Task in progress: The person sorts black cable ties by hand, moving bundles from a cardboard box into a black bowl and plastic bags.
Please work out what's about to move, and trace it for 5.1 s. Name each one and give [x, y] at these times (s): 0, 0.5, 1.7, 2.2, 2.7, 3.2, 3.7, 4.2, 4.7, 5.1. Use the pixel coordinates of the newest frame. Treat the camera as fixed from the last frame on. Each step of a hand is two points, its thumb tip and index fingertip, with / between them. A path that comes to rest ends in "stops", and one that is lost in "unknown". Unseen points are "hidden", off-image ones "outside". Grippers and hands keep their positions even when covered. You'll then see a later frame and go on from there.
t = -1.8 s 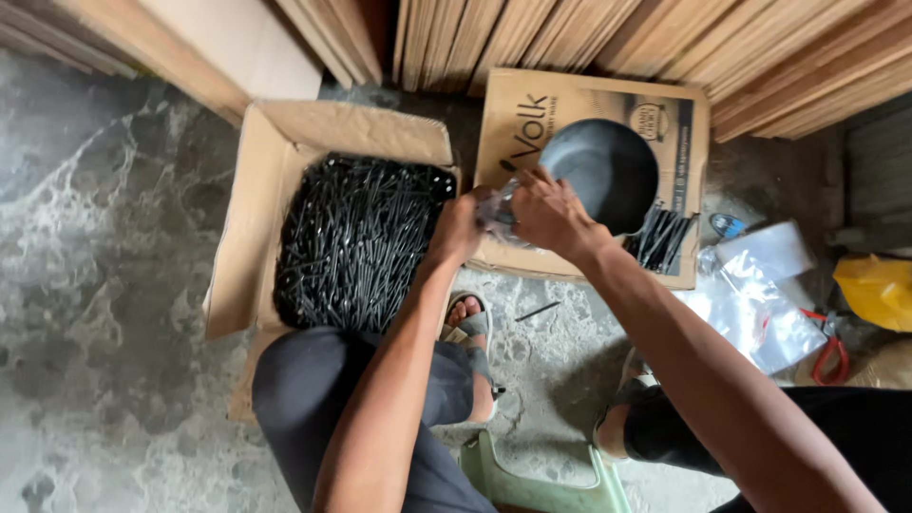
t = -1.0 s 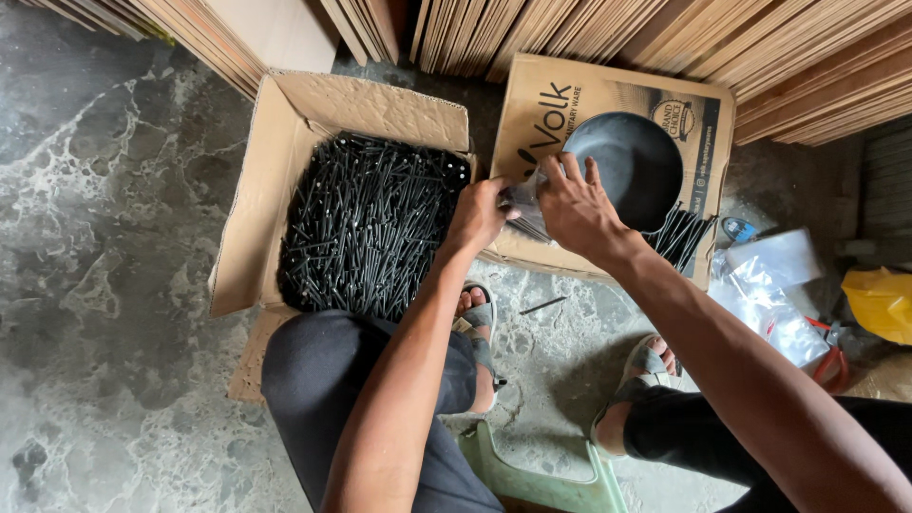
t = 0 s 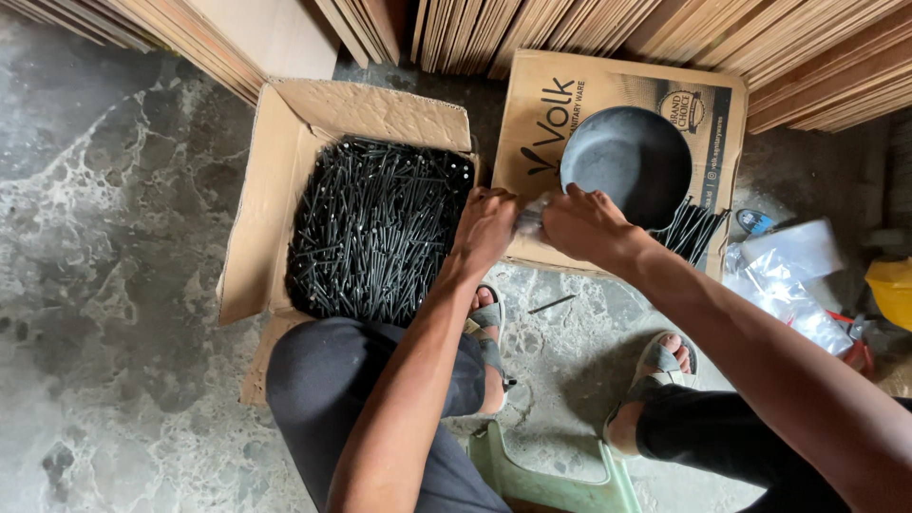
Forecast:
clear plastic bag of black ties: [530, 218] [550, 219] [551, 223] [552, 221] [554, 223] [553, 222] [566, 228] [656, 136] [639, 146] [630, 158]
small bunch of black ties: hidden [568, 202] [710, 242] [725, 249] [722, 256] hidden hidden hidden hidden hidden
left hand: [514, 229]/[515, 226] [523, 226]/[527, 210] [541, 231]/[543, 209] [544, 230]/[544, 209] [556, 233]/[551, 209] [549, 232]/[546, 211] [549, 232]/[564, 225] [666, 123]/[662, 124] [653, 120]/[645, 119] [633, 123]/[632, 127]
right hand: [539, 235]/[559, 227] [606, 230]/[607, 221] [704, 249]/[720, 244] [713, 254]/[724, 253] [709, 264]/[723, 253] [718, 265]/[745, 249] [576, 272]/[612, 224] [658, 145]/[710, 110] [660, 151]/[678, 148] [677, 160]/[678, 136]

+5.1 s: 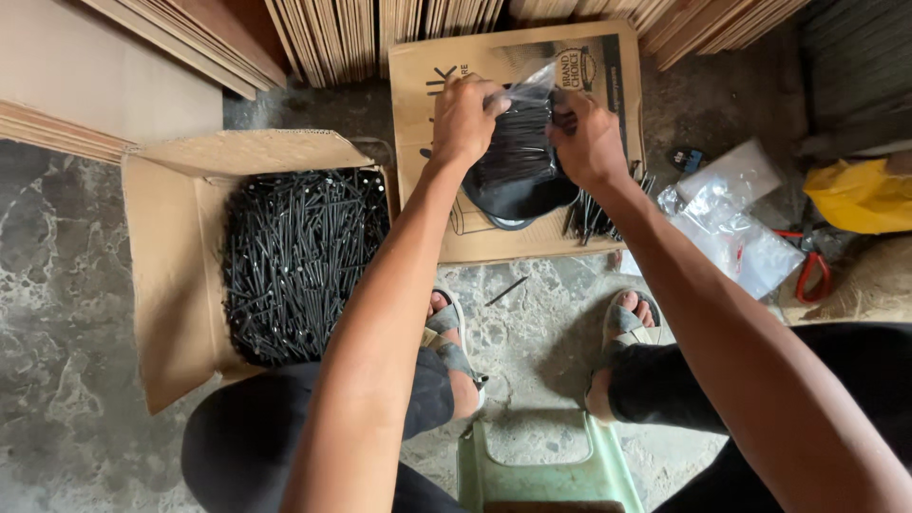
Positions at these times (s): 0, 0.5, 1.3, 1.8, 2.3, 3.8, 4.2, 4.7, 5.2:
clear plastic bag of black ties: [517, 134] [511, 134] [511, 134] [511, 134] [513, 135] [423, 214] [416, 217] [406, 216] [415, 219]
left hand: [503, 100]/[503, 104] [486, 235]/[479, 195] [485, 316]/[481, 290] [479, 145]/[466, 119] [490, 93]/[494, 88] [421, 222]/[413, 193] [411, 220]/[399, 191] [402, 223]/[403, 193] [399, 218]/[405, 196]
right hand: [553, 130]/[548, 104] [577, 261]/[576, 241] [571, 324]/[565, 298] [560, 128]/[577, 104] [546, 89]/[549, 93] [433, 253]/[447, 238] [410, 208]/[417, 212] [414, 214]/[417, 208] [420, 210]/[427, 205]

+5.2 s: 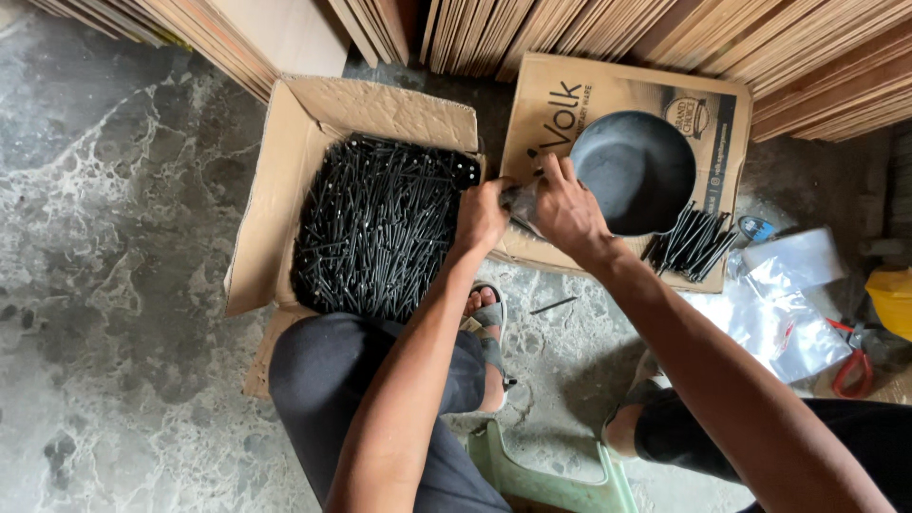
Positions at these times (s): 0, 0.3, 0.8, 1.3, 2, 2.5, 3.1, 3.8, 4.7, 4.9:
clear plastic bag of black ties: [520, 209] [522, 210] [540, 204] [541, 211] [542, 214] [543, 205] [513, 219] [520, 217] [543, 208] [537, 210]
small bunch of black ties: hidden hidden [559, 159] [728, 242] [709, 229] hidden hidden hidden hidden hidden
small bunch of black ties: hidden hidden hidden hidden hidden hidden hidden hidden [706, 158] [745, 218]
left hand: [507, 205]/[519, 186] [510, 206]/[523, 185] [526, 209]/[522, 189] [535, 212]/[534, 193] [527, 214]/[527, 194] [525, 219]/[524, 192] [514, 213]/[516, 200] [501, 215]/[517, 200] [521, 218]/[524, 193] [521, 219]/[519, 193]
right hand: [541, 200]/[548, 197] [540, 213]/[550, 209] [560, 193]/[576, 201] [725, 244]/[724, 247] [691, 243]/[713, 240] [724, 211]/[750, 195] [542, 212]/[534, 199] [546, 228]/[549, 212] [687, 171]/[688, 182] [731, 214]/[732, 220]

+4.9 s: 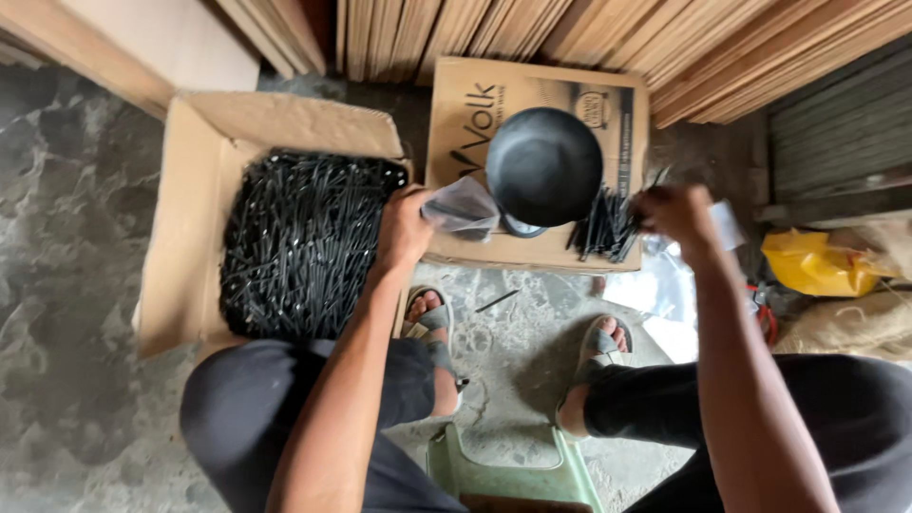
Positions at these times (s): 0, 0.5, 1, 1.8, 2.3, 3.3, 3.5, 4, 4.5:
clear plastic bag of black ties: [462, 209] [461, 209] [468, 217] [564, 138] [559, 136] [554, 152] stops
small bunch of black ties: [648, 200] [613, 210] hidden hidden hidden hidden hidden hidden hidden
left hand: [446, 221]/[442, 195] [452, 223]/[445, 198] [446, 223]/[444, 216] [556, 122]/[542, 127] [554, 116]/[546, 120] [536, 194]/[533, 174] [521, 263]/[520, 244] [509, 297]/[510, 282] [522, 281]/[520, 269]
right hand: [636, 197]/[638, 202] [600, 208]/[628, 209] [485, 239]/[485, 250] [594, 116]/[596, 141] [591, 120]/[591, 123] [614, 225]/[603, 214] [595, 283]/[588, 261] [586, 322]/[580, 300] [584, 309]/[577, 292]

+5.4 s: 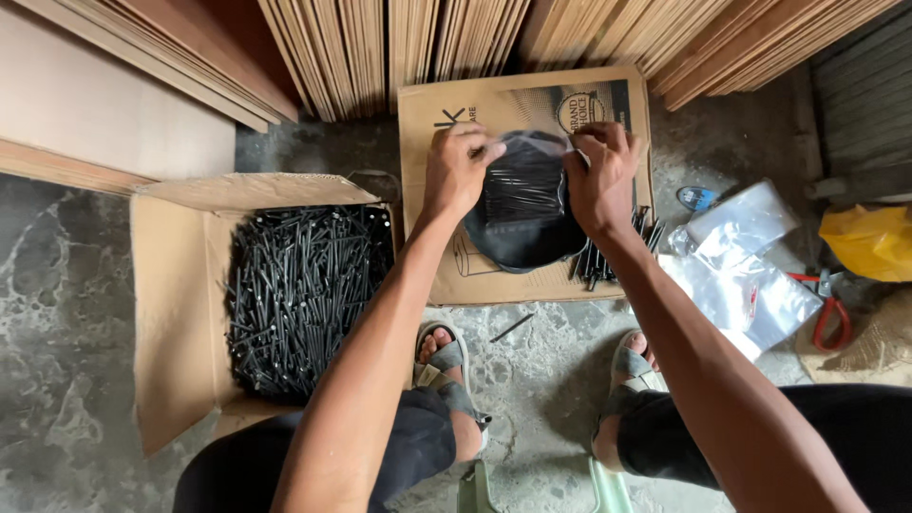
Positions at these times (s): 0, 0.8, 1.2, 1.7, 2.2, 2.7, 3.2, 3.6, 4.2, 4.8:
clear plastic bag of black ties: [524, 184] [430, 251] [426, 261] [432, 261] [442, 269] [439, 268] [434, 263] [433, 277] [442, 287] [432, 289]
left hand: [504, 146]/[498, 145] [378, 236]/[387, 227] [388, 255]/[394, 250] [419, 280]/[415, 269] [411, 274]/[415, 267] [395, 286]/[409, 274] [408, 274]/[410, 283] [410, 277]/[388, 266] [424, 295]/[414, 279] [412, 305]/[424, 281]
right hand: [565, 152]/[567, 147] [468, 247]/[486, 249] [456, 263]/[469, 264] [463, 272]/[463, 267] [470, 297]/[476, 294] [460, 283]/[476, 282] [466, 273]/[478, 286] [447, 310]/[451, 290] [447, 313]/[451, 292] [452, 304]/[444, 286]

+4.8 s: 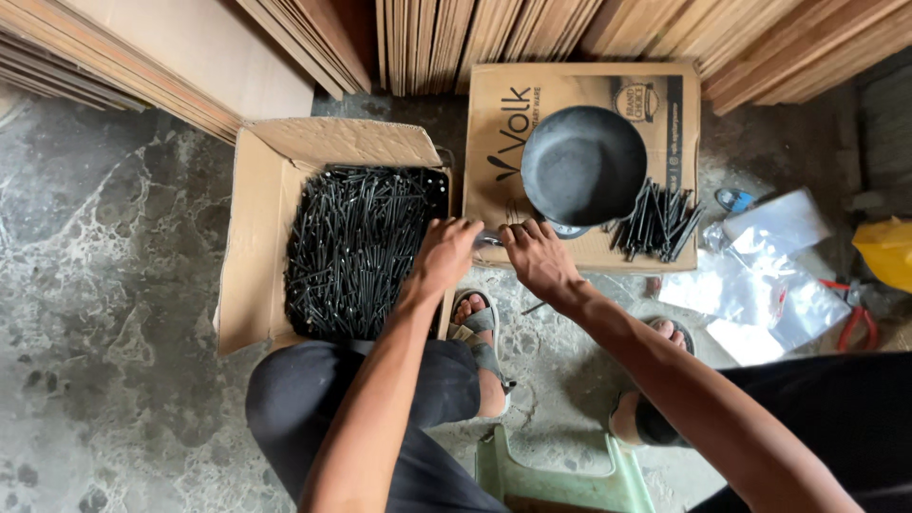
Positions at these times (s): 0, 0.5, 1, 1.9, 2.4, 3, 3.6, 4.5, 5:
clear plastic bag of black ties: [489, 239] [544, 307] [607, 339] [701, 361] [695, 365] [720, 355] [788, 306] [778, 265] [761, 284]
stack of empty clear plastic bags: [775, 225] [775, 225] [775, 225] [775, 225] [775, 225] [775, 225] [775, 225] [793, 234] [793, 233]
small metal stapler: hidden hidden hidden hidden hidden hidden hidden [858, 285] [853, 260]
left hand: [469, 252]/[483, 230] [545, 293]/[519, 291] [590, 341]/[566, 303] [666, 356]/[639, 318] [670, 363]/[641, 324] [717, 364]/[681, 324] [780, 299]/[753, 276] [768, 264]/[747, 250] [748, 283]/[728, 269]
right hand: [509, 249]/[504, 232] [573, 299]/[563, 284] [647, 367]/[668, 331] [743, 376]/[745, 345] [721, 381]/[742, 353] [768, 375]/[775, 346] [823, 269]/[822, 275] [833, 270]/[843, 275] [853, 233]/[851, 254]

